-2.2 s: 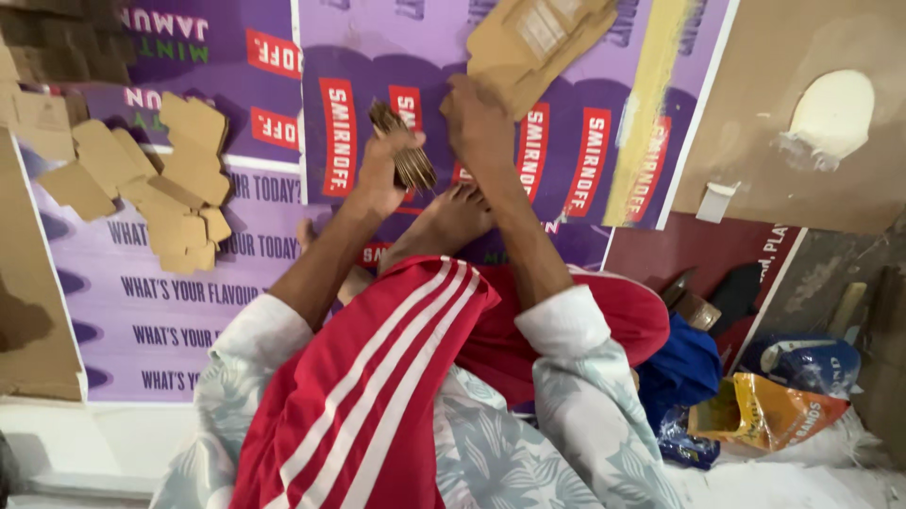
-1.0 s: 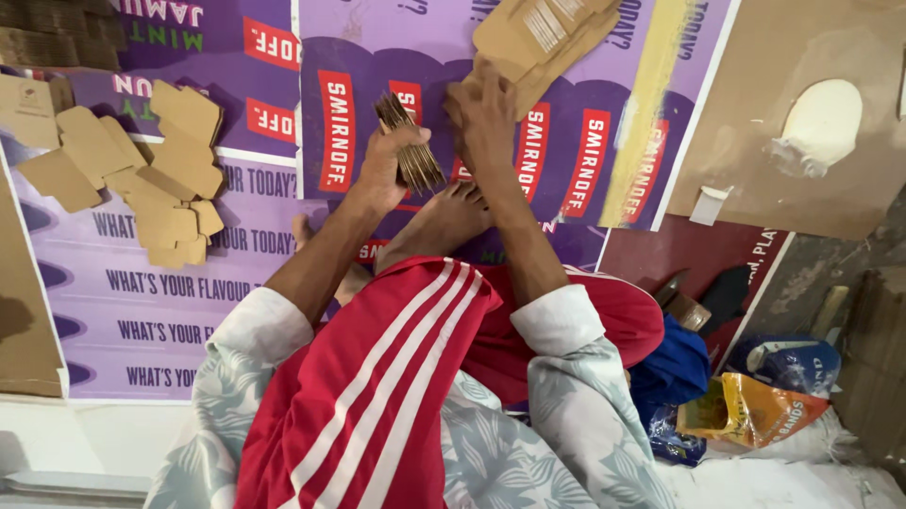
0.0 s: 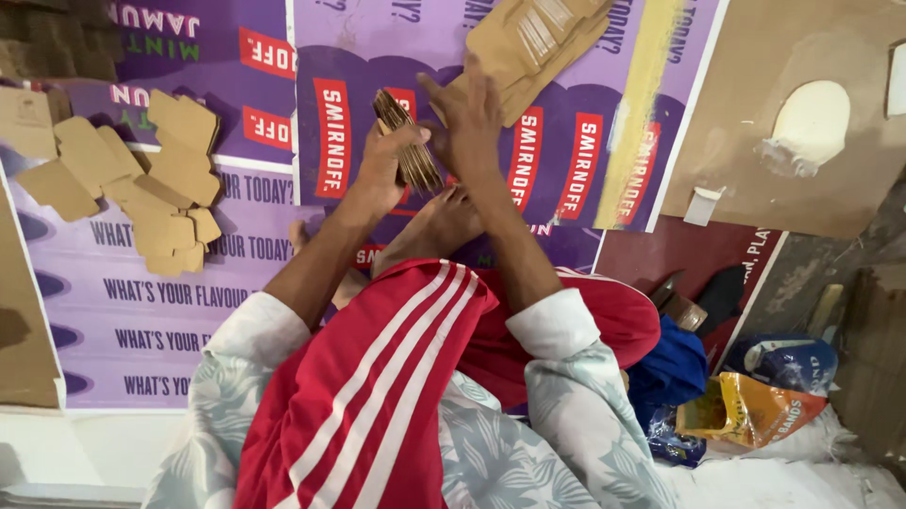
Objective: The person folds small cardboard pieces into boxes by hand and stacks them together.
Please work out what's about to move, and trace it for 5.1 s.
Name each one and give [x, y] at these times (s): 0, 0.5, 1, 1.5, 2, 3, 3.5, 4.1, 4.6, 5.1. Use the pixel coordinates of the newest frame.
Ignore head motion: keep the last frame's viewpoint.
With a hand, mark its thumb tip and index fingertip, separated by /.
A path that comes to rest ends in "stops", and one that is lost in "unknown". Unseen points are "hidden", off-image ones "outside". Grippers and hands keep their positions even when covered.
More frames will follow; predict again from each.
stack of folded cardboard boxes: [408, 141] [400, 140] [406, 143] [404, 144] [396, 148] [473, 170] [494, 184] [435, 188] [446, 184] [444, 188]
left hand: [421, 132]/[407, 124] [413, 124]/[411, 121] [419, 134]/[412, 122] [414, 131]/[407, 129] [405, 132]/[404, 131] [470, 190]/[451, 163] [461, 253]/[476, 182] [424, 143]/[449, 165] [452, 134]/[459, 150] [434, 138]/[451, 163]
right hand: [432, 122]/[432, 81] [422, 128]/[419, 113] [431, 131]/[427, 121] [472, 98]/[473, 71] [445, 106]/[445, 90] [504, 165]/[499, 144] [545, 179]/[529, 160] [462, 174]/[510, 141] [511, 153]/[487, 135] [472, 141]/[462, 151]

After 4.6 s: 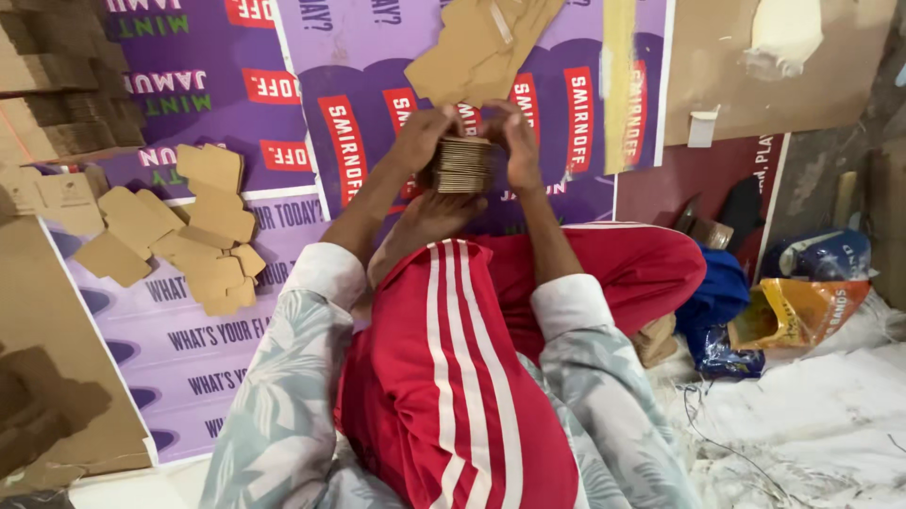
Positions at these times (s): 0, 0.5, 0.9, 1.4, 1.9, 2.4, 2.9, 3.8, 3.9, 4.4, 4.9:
stack of folded cardboard boxes: [462, 164] [461, 168] [463, 166] [465, 179] [465, 190] stops
stack of folded cardboard boxes: hidden hidden hidden hidden hidden [442, 82] [409, 91] [411, 125] [415, 120] [422, 108] [418, 116]
left hand: [457, 115]/[465, 130] [442, 123]/[461, 144] [445, 141]/[453, 152] [450, 183]/[456, 156] [407, 127]/[403, 111] [426, 93]/[433, 78] [417, 75]/[433, 85] [422, 90]/[422, 97] [427, 87]/[421, 96] [438, 91]/[429, 96] [440, 95]/[439, 104]
right hand: [517, 118]/[490, 108] [478, 116]/[470, 129] [488, 131]/[472, 121] [481, 186]/[477, 165] [485, 166]/[481, 149] [442, 103]/[440, 63] [427, 92]/[432, 72] [434, 95]/[433, 55] [435, 76]/[439, 51] [469, 74]/[462, 50] [455, 107]/[446, 85]

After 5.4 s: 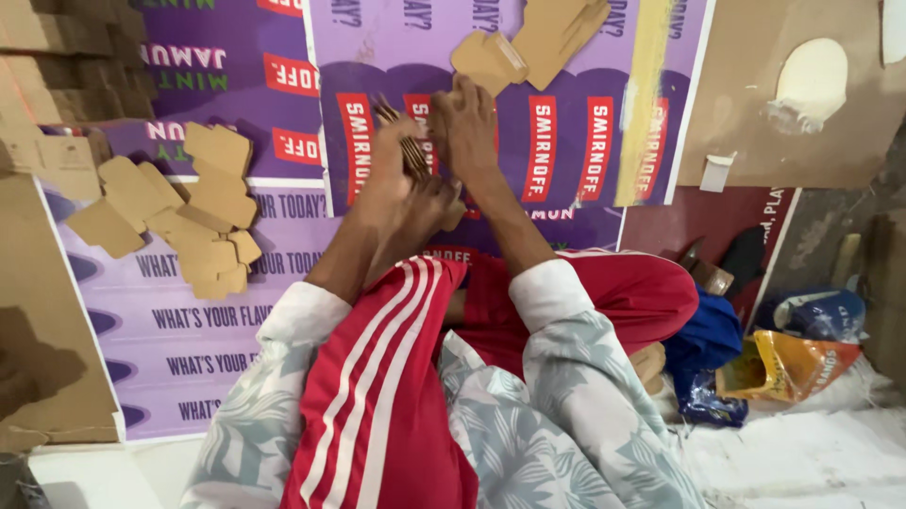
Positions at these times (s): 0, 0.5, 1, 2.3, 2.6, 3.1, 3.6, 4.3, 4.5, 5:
stack of folded cardboard boxes: [406, 144] [397, 145] [388, 153] [413, 131] [413, 119] [450, 130] [434, 135] [435, 135] [430, 128] [431, 137]
pile of flat cardboard blanks: [535, 42] [535, 42] [535, 42] [535, 42] [571, 28] stops
left hand: [415, 128]/[422, 132] [403, 122]/[416, 127] [398, 128]/[396, 128] [422, 123]/[425, 119] [423, 107]/[419, 104] [460, 115]/[461, 117] [446, 123]/[444, 123] [452, 118]/[446, 113] [434, 190]/[432, 138] [447, 181]/[439, 141]
right hand: [431, 120]/[435, 87] [429, 138]/[424, 105] [416, 150]/[414, 117] [427, 124]/[428, 110] [494, 89]/[498, 50] [465, 95]/[471, 78] [489, 106]/[490, 57] [456, 122]/[453, 108] [477, 118]/[484, 55] [476, 101]/[483, 53]

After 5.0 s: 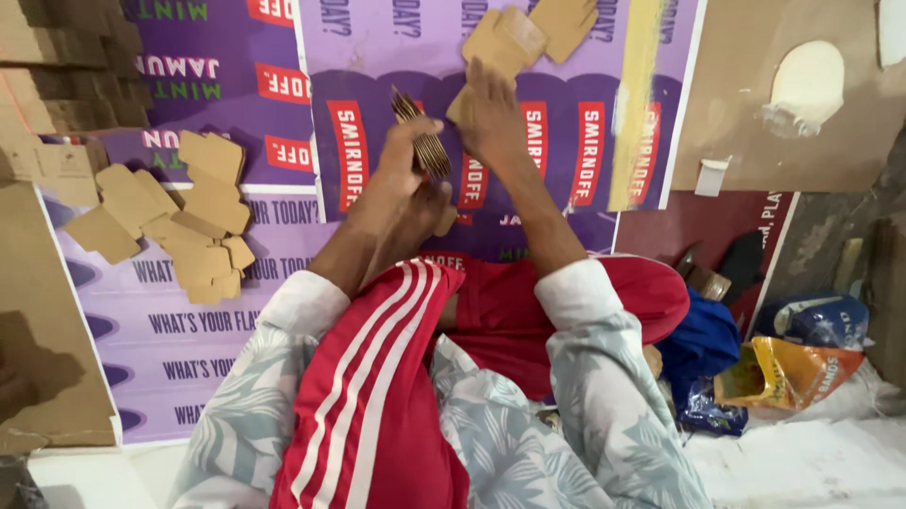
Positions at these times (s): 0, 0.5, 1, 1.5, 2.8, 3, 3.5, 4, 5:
stack of folded cardboard boxes: [423, 137] [417, 137] [422, 141] [419, 140] [418, 152] [418, 148] [413, 150] [406, 156] [437, 132]
left hand: [440, 181]/[432, 141] [443, 183]/[430, 161] [443, 197]/[430, 146] [436, 181]/[424, 145] [426, 131]/[428, 130] [432, 129]/[426, 117] [420, 139]/[426, 138] [411, 136]/[408, 129] [444, 114]/[443, 103]
right hand: [470, 100]/[476, 52] [461, 109]/[485, 58] [456, 108]/[465, 81] [449, 130]/[445, 85] [458, 111]/[455, 84] [445, 137]/[437, 124] [460, 118]/[464, 90] [438, 132]/[433, 107] [468, 128]/[467, 91]

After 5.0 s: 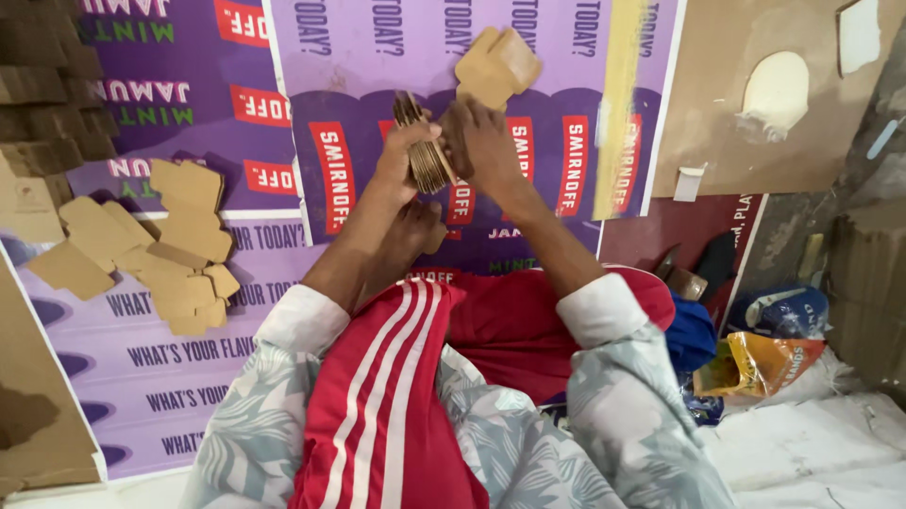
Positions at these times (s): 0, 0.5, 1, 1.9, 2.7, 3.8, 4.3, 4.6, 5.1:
stack of folded cardboard boxes: [425, 146] [402, 168] [405, 179] [393, 178] [396, 165] [427, 173] [425, 169] [433, 188] [430, 165]
left hand: [431, 128]/[429, 116] [407, 153]/[415, 151] [416, 161]/[418, 152] [413, 167]/[417, 160] [389, 147]/[395, 135] [425, 191]/[424, 145] [401, 130]/[427, 144] [396, 123]/[421, 132] [404, 114]/[434, 144]
right hand: [454, 140]/[452, 104] [428, 147]/[424, 126] [420, 165]/[415, 145] [431, 163]/[423, 130] [411, 162]/[422, 132] [445, 216]/[488, 158] [463, 149]/[501, 99] [449, 124]/[468, 80] [454, 116]/[457, 96]

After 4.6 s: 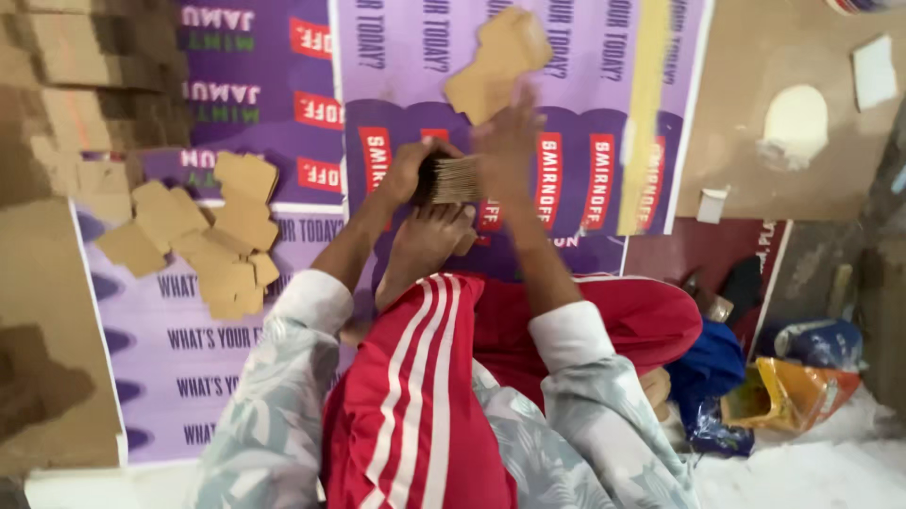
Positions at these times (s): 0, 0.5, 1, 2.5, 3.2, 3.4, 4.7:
stack of folded cardboard boxes: [463, 240] [463, 240] [463, 240] [406, 238] [481, 192] [459, 176] [465, 180]
stack of folded cardboard boxes: [452, 178] [450, 155] [464, 164] [491, 164] [480, 168] [453, 157] [464, 181]
left hand: [421, 113]/[444, 123] [430, 103]/[456, 135] [434, 117]/[453, 144] [402, 228]/[412, 210] [440, 164]/[451, 127] [438, 125]/[453, 124] [444, 117]/[472, 137]
right hand: [473, 113]/[495, 72] [478, 108]/[482, 90] [538, 117]/[523, 95] [493, 176]/[516, 157] [485, 174]/[484, 142] [451, 192]/[445, 143] [508, 146]/[489, 137]

